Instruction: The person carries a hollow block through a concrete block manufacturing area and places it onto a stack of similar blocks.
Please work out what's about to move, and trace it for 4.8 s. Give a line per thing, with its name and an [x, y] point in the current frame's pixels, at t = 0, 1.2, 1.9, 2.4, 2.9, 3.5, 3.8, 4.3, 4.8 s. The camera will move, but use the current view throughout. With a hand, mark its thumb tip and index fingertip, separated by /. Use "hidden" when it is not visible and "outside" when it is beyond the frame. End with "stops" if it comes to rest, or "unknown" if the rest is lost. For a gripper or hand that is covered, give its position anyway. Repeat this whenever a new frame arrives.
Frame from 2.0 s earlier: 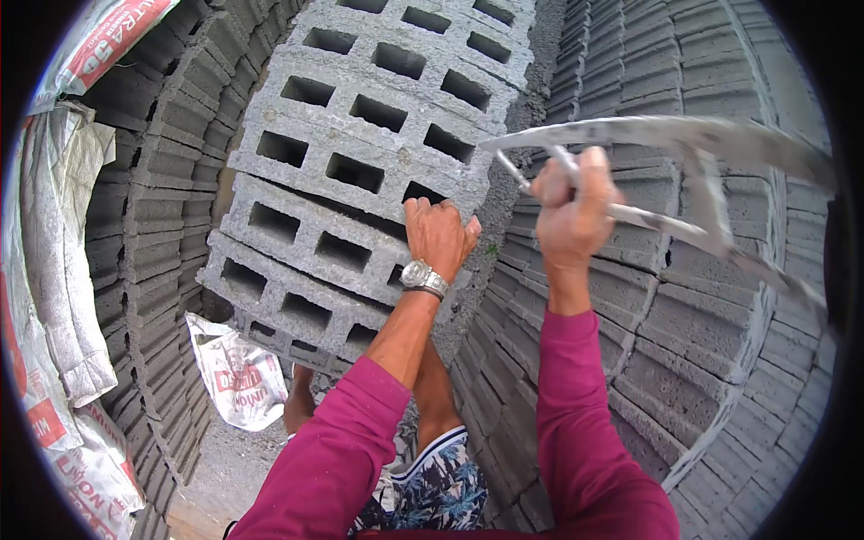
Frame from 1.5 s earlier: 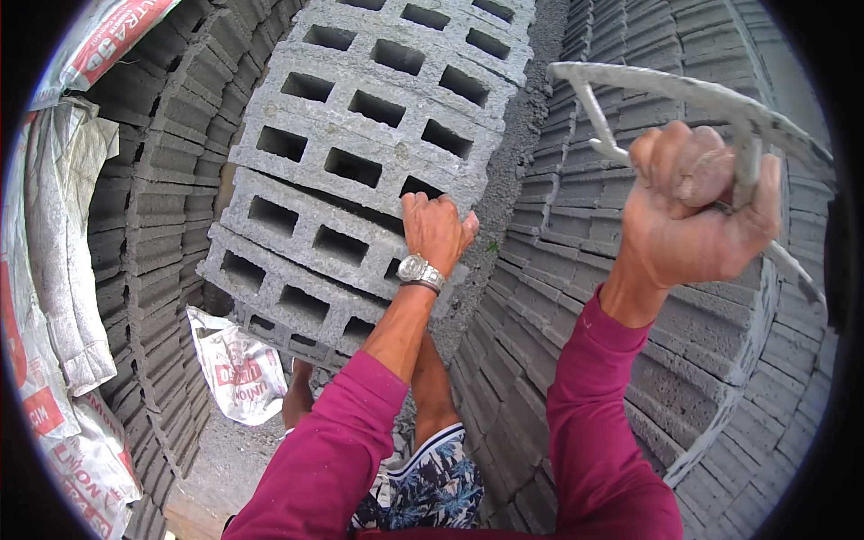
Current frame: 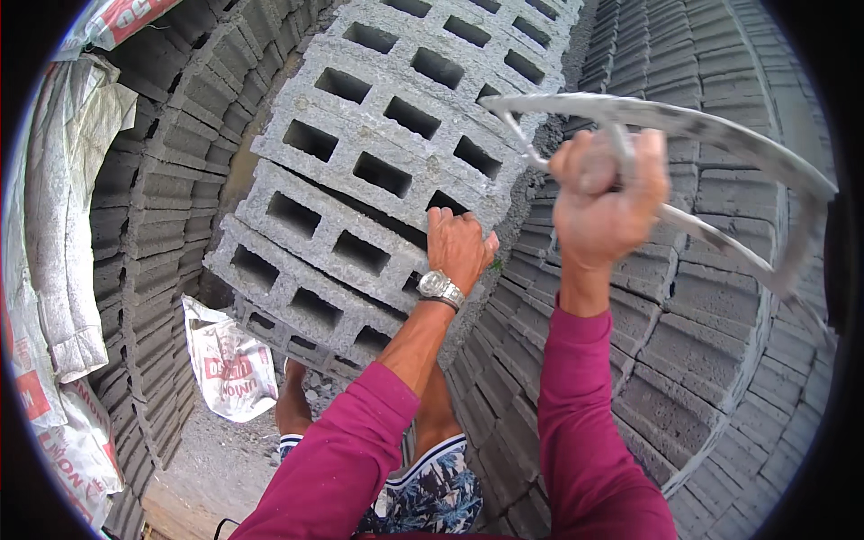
white ladder-shaped metal frame: [702, 182] [735, 80] [596, 102] [715, 77] [587, 74] [445, 98] [705, 209] [568, 248] [561, 241]
left hand: [501, 237]/[477, 235] [503, 237]/[476, 235] [502, 238]/[480, 238] [500, 236]/[473, 235] [498, 238]/[472, 235] [495, 236]/[478, 238] [489, 241]/[463, 238] [465, 239]/[432, 240] [454, 238]/[420, 240]
right hand: [682, 161]/[638, 191] [756, 99]/[703, 114] [526, 125]/[516, 163] [749, 72]/[708, 122] [539, 109]/[524, 156] [468, 131]/[467, 157] [648, 187]/[616, 222] [565, 261]/[534, 282] [566, 254]/[535, 276]

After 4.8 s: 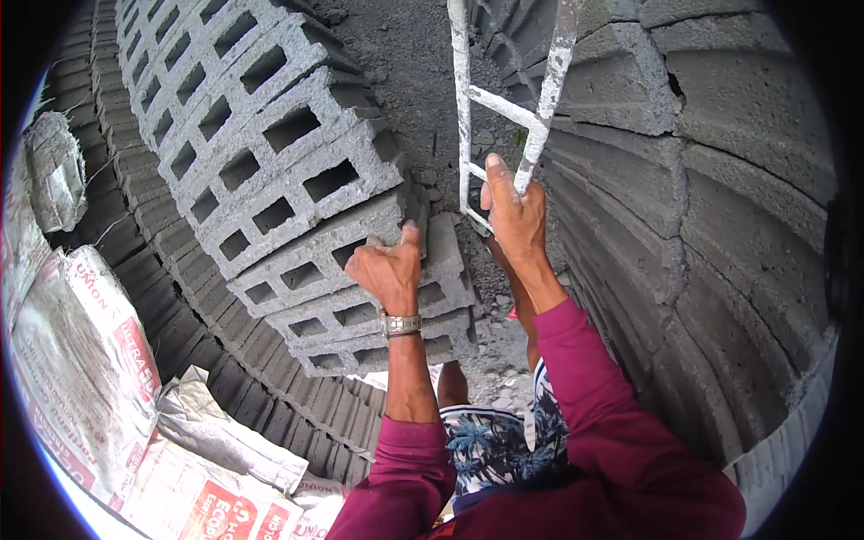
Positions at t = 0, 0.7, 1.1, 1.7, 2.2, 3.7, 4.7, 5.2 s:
white ladder-shaped metal frame: [506, 111] [524, 106] [523, 167] [500, 175] [502, 184] [271, 191] stops
gray hollow concrete block: [374, 354] [374, 354] [374, 354] [374, 354] [374, 354] [368, 324] outside outside
left hand: [405, 224]/[383, 254] [415, 206]/[388, 234] [419, 214]/[397, 241] [429, 208]/[406, 229] [430, 202]/[406, 225] [315, 336]/[307, 343] outside outside
right hand: [495, 154]/[490, 201] [516, 158]/[509, 206] [526, 213]/[518, 249] [513, 230]/[521, 256] [513, 237]/[523, 269] [384, 331]/[407, 329] outside outside

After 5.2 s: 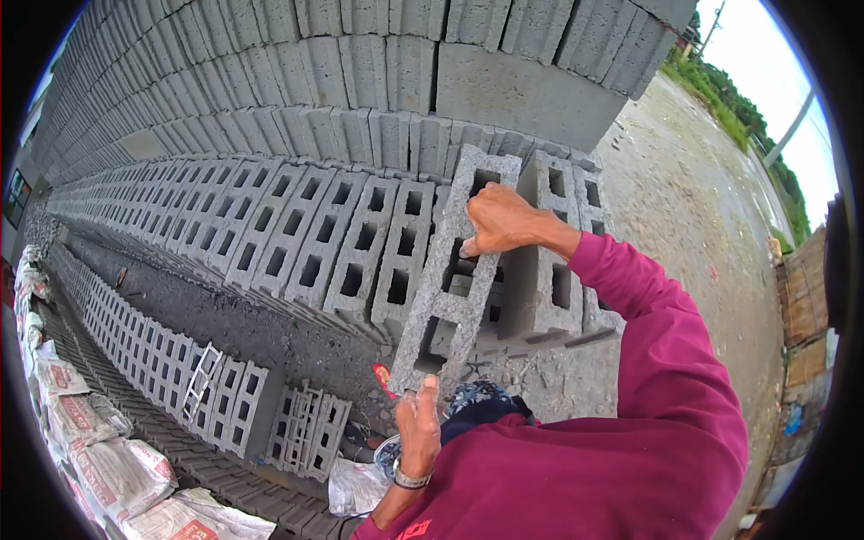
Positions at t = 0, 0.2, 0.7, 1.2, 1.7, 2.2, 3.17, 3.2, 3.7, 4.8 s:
gray hollow concrete block: [458, 271] [495, 242] [506, 231] [518, 225] stops
gray hollow concrete block: [246, 410] [246, 410] [246, 410] [246, 410] [246, 410] [257, 411] [249, 419] [247, 413] [363, 259] [472, 224]
left hand: [422, 385]/[433, 410] [476, 352]/[487, 366] [516, 339]/[505, 345] [176, 393]/[179, 381] [240, 477]/[245, 480] [265, 389]/[265, 404] [266, 429]/[251, 434] [266, 425]/[249, 427] [362, 311]/[357, 280] [278, 316]/[273, 302]
right hand: [470, 257]/[495, 230] [499, 227]/[519, 203] [510, 217]/[519, 194] [430, 217]/[434, 192] [331, 401]/[336, 385] [340, 369]/[351, 361] [339, 464]/[360, 452] [338, 464]/[356, 451] [382, 391]/[384, 381] [421, 331]/[427, 336]

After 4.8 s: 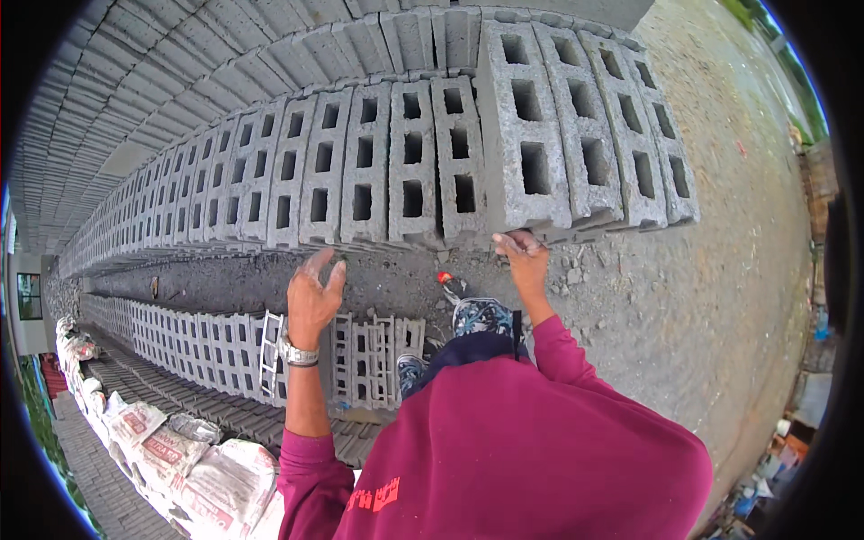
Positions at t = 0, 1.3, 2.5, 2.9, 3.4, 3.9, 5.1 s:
gray hollow concrete block: [524, 115] [524, 107] [400, 161] hidden hidden hidden hidden
gray hollow concrete block: [302, 363] [302, 363] [302, 363] [302, 363] [317, 367] [319, 367] [334, 372]
left hand: [343, 272]/[331, 257] [527, 241]/[482, 187] [402, 428]/[412, 433] [336, 364]/[345, 367] [318, 399]/[322, 415] [323, 405]/[328, 415] [342, 411]/[347, 419]
right hand: [497, 239]/[502, 242] [552, 240]/[524, 238] [305, 336]/[312, 330] [286, 336]/[284, 332] [315, 334]/[322, 314] [317, 329]/[325, 317] [327, 334]/[333, 317]

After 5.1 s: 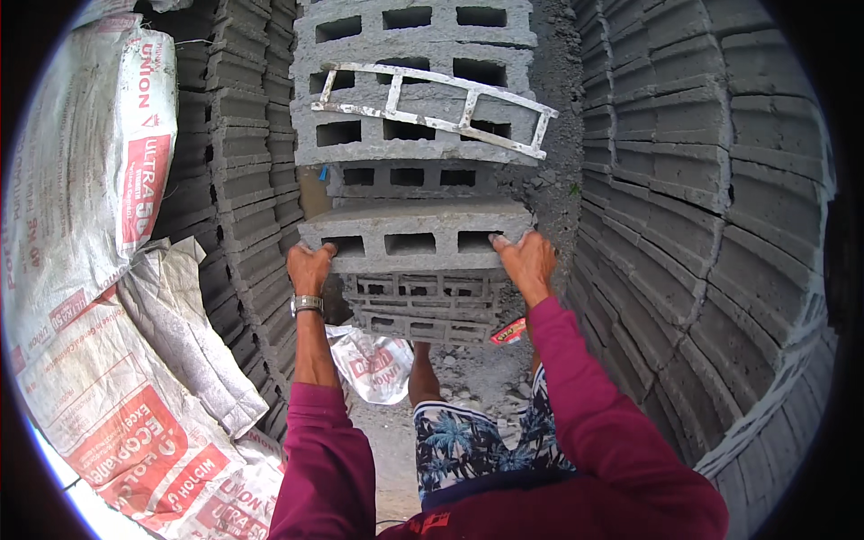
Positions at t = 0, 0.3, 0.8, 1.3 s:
white ladder-shaped metal frame: [432, 107] [432, 107] [420, 81] outside
left hand: [330, 248]/[316, 257] [312, 255]/[294, 248] [460, 253]/[456, 238] [471, 128]/[440, 137]
right hand: [495, 241]/[523, 248] [497, 193]/[524, 173] [492, 129]/[521, 140] outside/[477, 35]

